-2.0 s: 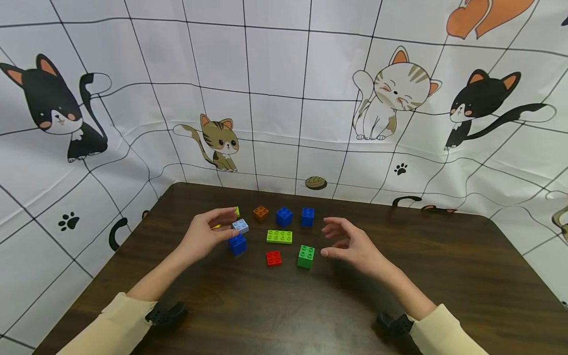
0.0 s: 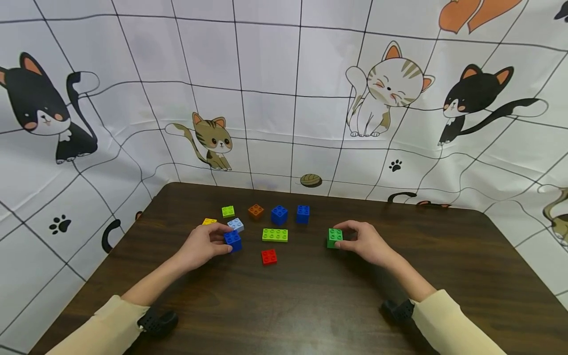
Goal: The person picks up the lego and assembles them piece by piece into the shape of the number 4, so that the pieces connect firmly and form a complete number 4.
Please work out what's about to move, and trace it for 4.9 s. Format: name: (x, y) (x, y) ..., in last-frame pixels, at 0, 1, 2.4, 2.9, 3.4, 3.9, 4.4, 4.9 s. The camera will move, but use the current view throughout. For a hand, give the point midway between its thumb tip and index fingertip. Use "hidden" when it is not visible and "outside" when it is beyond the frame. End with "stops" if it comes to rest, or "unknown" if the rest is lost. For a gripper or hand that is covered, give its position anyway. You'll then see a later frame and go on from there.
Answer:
dark blue square brick: (233, 242) (266, 234) (331, 227) (335, 228) stops
left hand: (229, 239) (263, 231) (327, 224) (333, 223) (335, 224) (336, 225) (335, 224) (317, 211)

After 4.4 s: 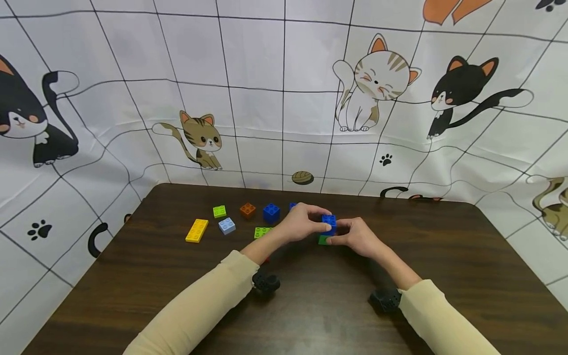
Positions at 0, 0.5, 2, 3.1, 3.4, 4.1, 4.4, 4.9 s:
long lime green plate: (262, 233) (262, 233) (268, 234) (270, 234) (280, 230) (306, 219) (313, 217) (318, 216)
left hand: (327, 220) (308, 207) (266, 230) (272, 233) (281, 230) (307, 218) (314, 216) (320, 214)
right hand: (323, 235) (323, 234) (326, 224) stops

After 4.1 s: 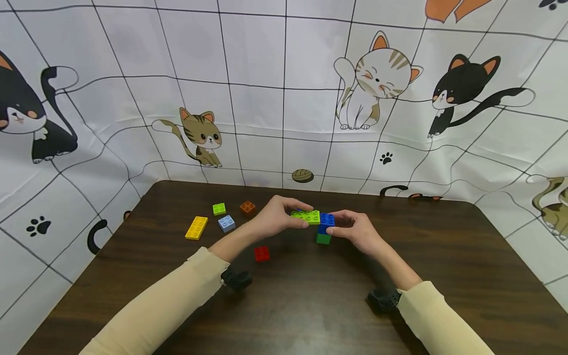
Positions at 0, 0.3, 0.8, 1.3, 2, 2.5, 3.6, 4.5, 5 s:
long lime green plate: (306, 217) (313, 214) (318, 213) stops
left hand: (307, 216) (314, 214) (320, 212) (321, 214) (322, 214) (323, 214) (236, 192) (198, 213) (201, 220)

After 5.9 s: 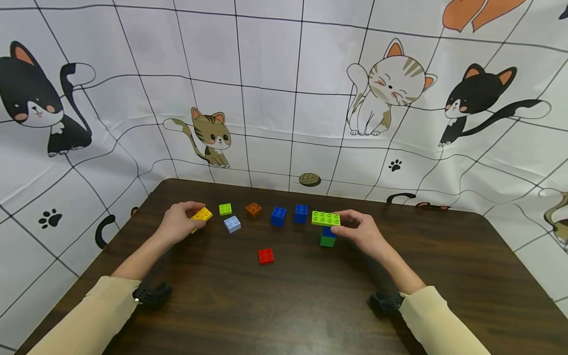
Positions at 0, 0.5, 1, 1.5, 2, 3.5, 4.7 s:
long yellow plate: (201, 216) (205, 210) (224, 208) (262, 209) (289, 211) (314, 212) (314, 213)
left hand: (203, 213) (207, 209) (225, 207) (263, 209) (289, 211) (315, 213) (317, 213)

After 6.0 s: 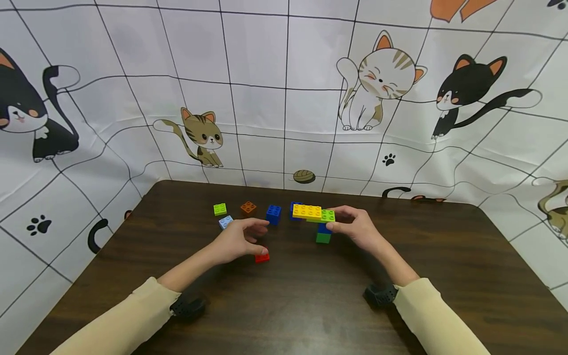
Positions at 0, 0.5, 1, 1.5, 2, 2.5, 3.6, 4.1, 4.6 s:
red square brick: (262, 257) (262, 257) (262, 255) (264, 252) (278, 235) (294, 221) (299, 222) stops
left hand: (265, 235) (261, 243) (261, 252) (264, 250) (277, 236) (291, 221) (300, 208) stops

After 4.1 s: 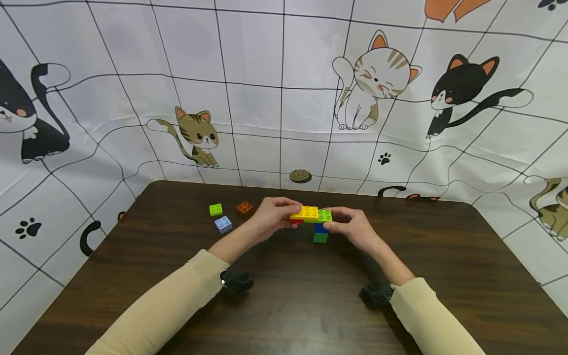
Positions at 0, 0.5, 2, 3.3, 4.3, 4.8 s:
left hand: (298, 207) (298, 207) (274, 196) (215, 195) (215, 207) (216, 203)

